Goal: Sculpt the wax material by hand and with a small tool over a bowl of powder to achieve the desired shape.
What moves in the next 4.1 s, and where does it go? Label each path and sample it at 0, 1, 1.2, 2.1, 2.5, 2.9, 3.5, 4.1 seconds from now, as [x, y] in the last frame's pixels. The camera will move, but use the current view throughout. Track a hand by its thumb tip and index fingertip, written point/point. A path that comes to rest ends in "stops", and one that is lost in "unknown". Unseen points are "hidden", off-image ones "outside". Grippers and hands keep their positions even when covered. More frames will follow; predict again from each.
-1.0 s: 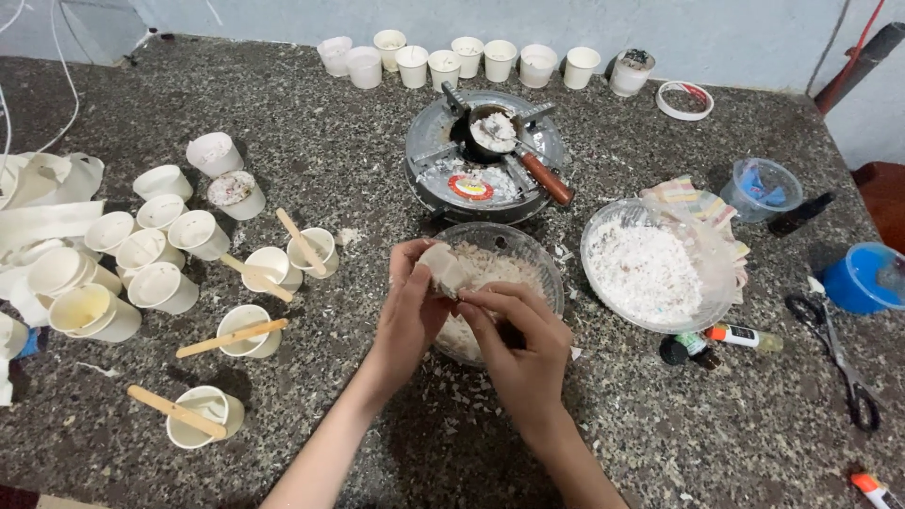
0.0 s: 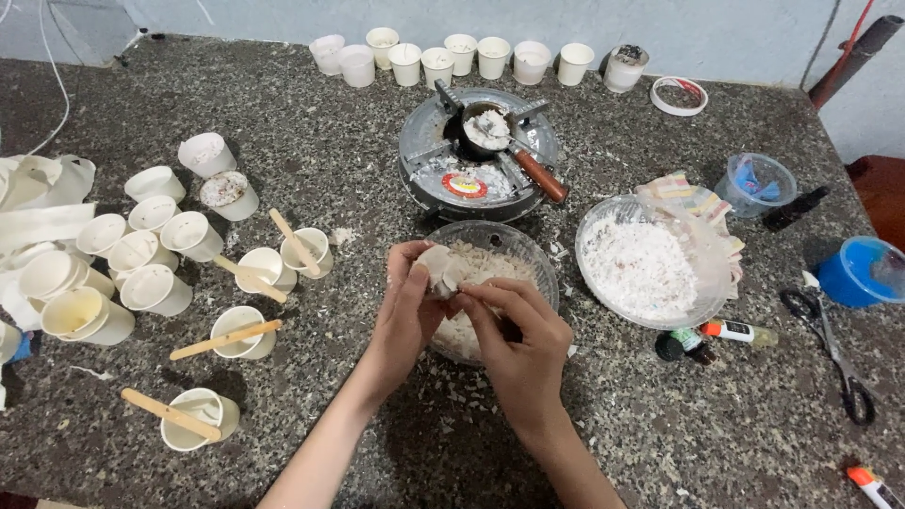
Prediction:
left hand: [421, 267]/[435, 257] [417, 264]/[437, 255] [415, 262]/[435, 255] [414, 263]/[437, 257] [425, 271]/[451, 266] [413, 258]/[436, 250] stops
right hand: [463, 299]/[463, 292] [469, 290]/[470, 286] [499, 276]/[495, 270] [467, 290]/[465, 286] [501, 275]/[499, 268] [469, 290]/[469, 286] [488, 278]/[487, 274] [468, 291]/[466, 290]

